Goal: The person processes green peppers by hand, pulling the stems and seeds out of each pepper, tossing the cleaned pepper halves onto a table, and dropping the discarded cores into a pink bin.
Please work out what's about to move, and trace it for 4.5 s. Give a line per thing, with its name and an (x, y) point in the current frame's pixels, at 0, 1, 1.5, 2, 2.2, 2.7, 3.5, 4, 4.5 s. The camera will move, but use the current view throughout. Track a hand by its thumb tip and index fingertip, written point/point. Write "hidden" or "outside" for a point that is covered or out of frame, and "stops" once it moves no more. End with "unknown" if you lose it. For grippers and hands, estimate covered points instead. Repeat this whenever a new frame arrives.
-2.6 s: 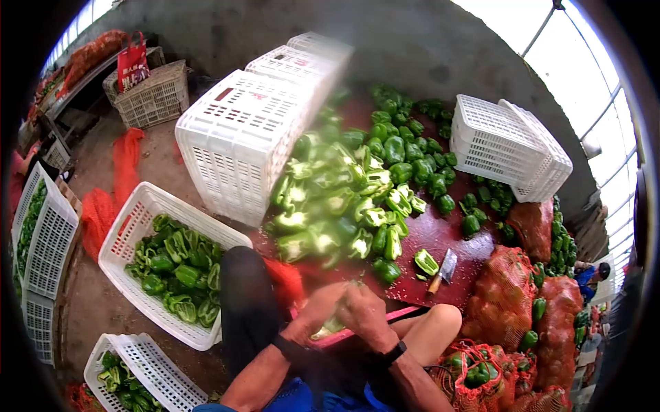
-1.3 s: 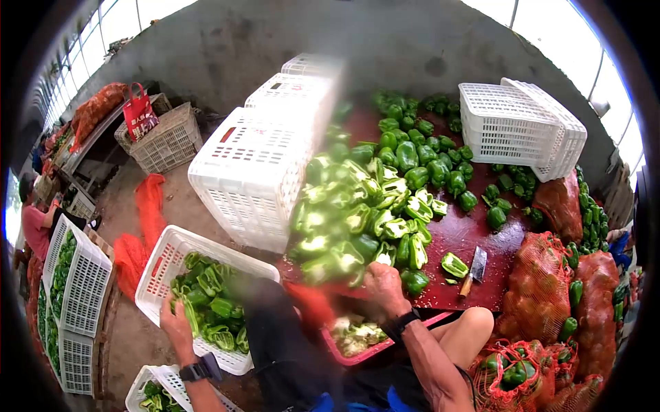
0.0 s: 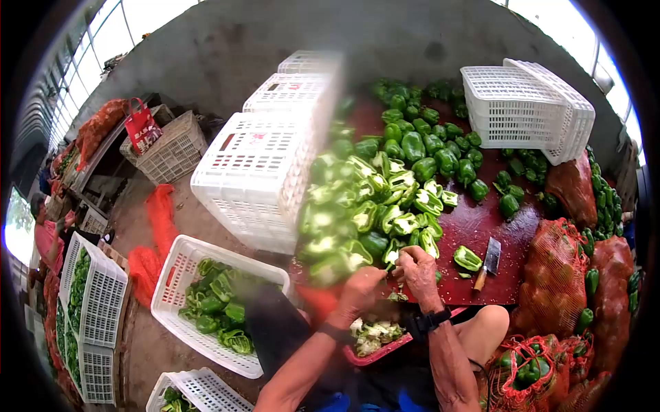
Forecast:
green pepper half: (393, 270) (353, 273) (363, 289) (359, 306) (363, 300) (366, 280) (290, 263) (197, 299) hidden
green pepper half: (328, 270) (328, 270) (328, 270) (328, 270) (328, 270) (328, 270) (328, 270) (317, 273) (342, 274)
left hand: (379, 282)/(385, 277) (354, 274)/(348, 254) (357, 296)/(362, 284) (361, 296)/(367, 295) (361, 292)/(364, 291) (373, 285)/(362, 260) (270, 249)/(283, 230) (196, 304)/(179, 286) (307, 278)/(302, 264)
right hand: (402, 254)/(398, 256) (346, 294)/(347, 286) (348, 322)/(355, 307) (349, 327)/(351, 315) (343, 328)/(352, 325) (384, 310)/(384, 304) (368, 302)/(369, 295) (323, 274)/(327, 268) (343, 279)/(353, 277)

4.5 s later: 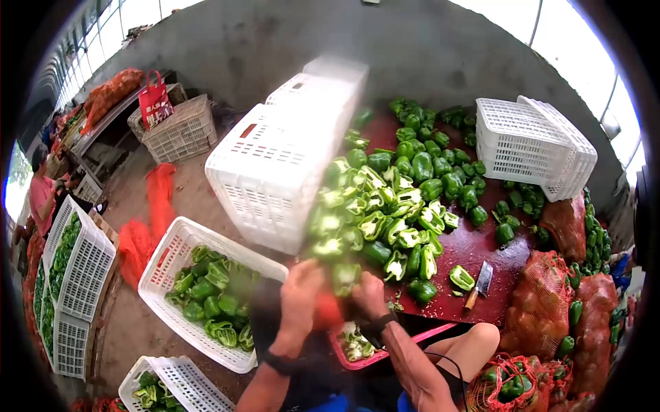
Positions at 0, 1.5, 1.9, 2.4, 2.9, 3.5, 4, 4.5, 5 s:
green pepper half: (345, 277) (354, 290) (353, 295) (361, 279) hidden hidden hidden hidden hidden
green pepper half: hidden hidden hidden hidden hidden (422, 289) (415, 289) (349, 294) (356, 296)
left hand: (320, 276)/(316, 262) (360, 295)/(363, 286) (341, 279)/(354, 270) (354, 289)/(363, 277) (356, 307)/(355, 301) (366, 298)/(361, 292) (366, 302)/(362, 298) (339, 278)/(356, 279) (354, 294)/(355, 281)
right hand: (348, 282)/(357, 282) (359, 302)/(364, 295) (389, 298)/(385, 283) (365, 287)/(364, 275) (358, 271)/(370, 257) (431, 258)/(434, 260) (420, 272)/(427, 268) (357, 307)/(359, 287) (358, 307)/(365, 296)

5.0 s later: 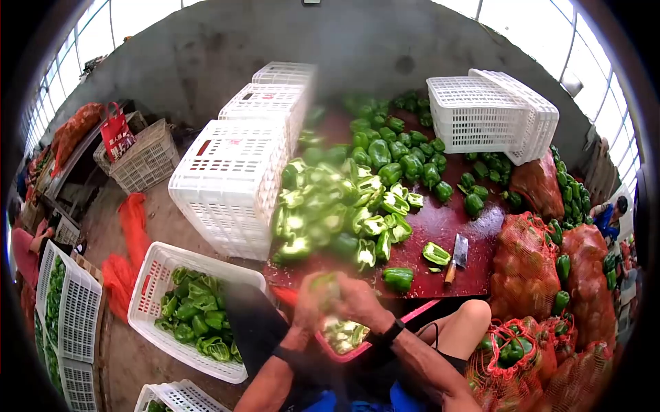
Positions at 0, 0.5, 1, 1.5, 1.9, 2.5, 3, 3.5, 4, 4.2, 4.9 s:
green pepper half: (326, 287) (324, 284) (316, 287) (335, 289) (332, 278) (169, 276) hidden hidden hidden hidden hidden
green pepper half: (294, 249) (294, 249) (294, 249) (294, 249) (294, 249) (294, 249) (289, 252) (304, 273) (318, 275) (318, 274) (320, 285)
left hand: (324, 285)/(324, 273) (329, 285)/(327, 276) (300, 277)/(312, 269) (315, 274)/(326, 264) (306, 279)/(306, 276) (302, 281)/(300, 277) (302, 280)/(299, 276) (272, 270)/(290, 265) (306, 279)/(314, 268) (309, 279)/(314, 266) (319, 290)/(317, 273)
right hand: (331, 298)/(336, 286) (325, 294)/(332, 289) (344, 281)/(344, 279) (333, 297)/(335, 273) (334, 295)/(337, 271) (253, 222)/(256, 215) (288, 244)/(305, 240) (307, 276)/(304, 266) (319, 280)/(324, 263) (319, 280)/(324, 268) (324, 284)/(324, 271)

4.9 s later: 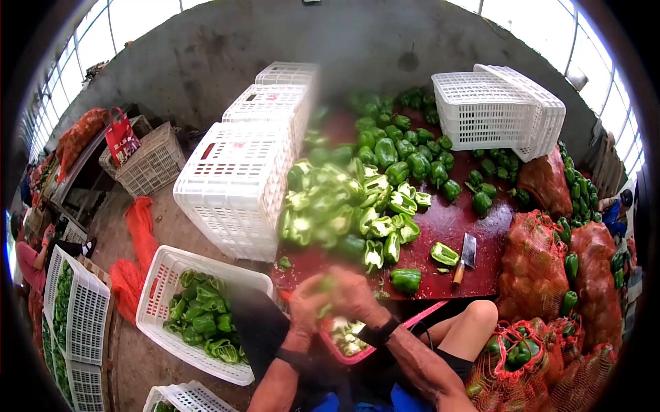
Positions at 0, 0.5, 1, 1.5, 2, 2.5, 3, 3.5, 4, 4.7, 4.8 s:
green pepper half: (373, 254) (373, 254) (373, 254) (373, 254) (373, 254) (366, 254) (349, 271) (334, 287) (336, 287) (327, 283) (317, 279)
left hand: (326, 294)/(323, 277) (305, 283)/(315, 262) (319, 286)/(323, 272) (340, 295)/(339, 295) (333, 288)/(332, 286) (340, 290)/(338, 288) (317, 274)/(328, 279) (324, 275)/(341, 274) (345, 293)/(342, 278) (326, 284)/(323, 272) (321, 282)/(317, 271)
right hand: (331, 288)/(330, 275) (354, 289)/(349, 281) (323, 287)/(325, 268) (312, 247)/(322, 238) (365, 238)/(368, 240) (359, 257)/(372, 255) (359, 280)/(358, 277) (343, 290)/(348, 283) (336, 292)/(347, 288) (359, 282)/(356, 277) (370, 279)/(364, 275)

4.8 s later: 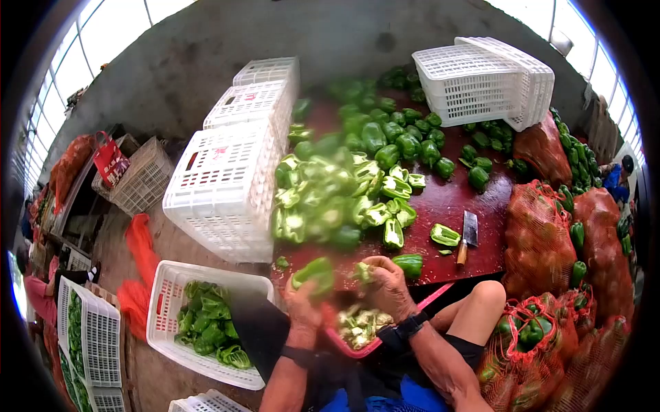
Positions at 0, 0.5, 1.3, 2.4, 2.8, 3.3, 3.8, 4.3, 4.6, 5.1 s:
green pepper half: (313, 277) (338, 277) (207, 292) hidden hidden hidden hidden hidden hidden hidden
dark green pepper half: (345, 238) (345, 238) (345, 238) (332, 289) (327, 279) (335, 279) (326, 284) (327, 289) (317, 283) (329, 269)
left hand: (317, 280)/(312, 269) (336, 288)/(331, 265) (332, 287)/(331, 282) (314, 273)/(332, 273) (324, 281)/(325, 272) (334, 284)/(335, 272) (336, 281)/(333, 278) (319, 277)/(320, 275) (309, 273)/(311, 268) (308, 269)/(313, 258)
right hand: (366, 271)/(360, 268) (351, 274)/(345, 273) (262, 234)/(265, 221) (343, 283)/(333, 281) (333, 288)/(330, 279) (334, 288)/(342, 284) (331, 291)/(339, 283) (353, 287)/(339, 281) (357, 301)/(352, 304) (347, 267)/(345, 252)

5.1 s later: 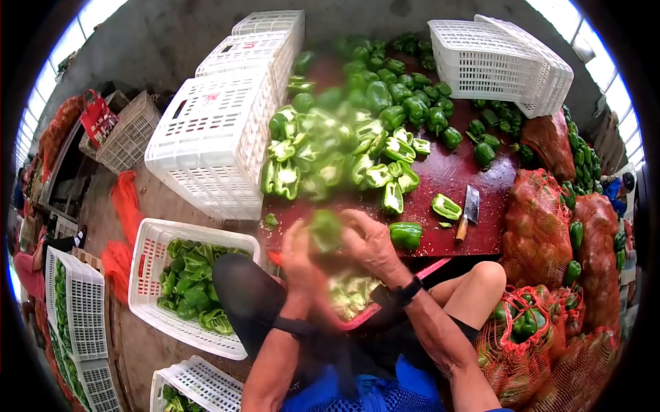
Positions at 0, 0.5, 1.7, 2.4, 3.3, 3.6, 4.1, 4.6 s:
dark green pepper half: (325, 231) (318, 233) (153, 229) hidden hidden hidden hidden hidden
glossy green pepper half: (405, 235) (405, 235) (405, 235) (396, 231) (323, 248) (330, 253) (317, 257) (340, 259)
left hand: (301, 230)/(306, 217) (314, 238)/(323, 233) (296, 241)/(297, 241) (321, 245)/(322, 245) (333, 247)/(331, 241) (339, 254)/(334, 243) (303, 240)/(306, 236) (334, 254)/(339, 252)
right hand: (345, 230)/(343, 213) (333, 242)/(330, 224) (341, 317)/(342, 315) (405, 243)/(403, 223) (333, 261)/(334, 249) (333, 259)/(330, 251) (340, 262)/(329, 248) (341, 264)/(347, 257)

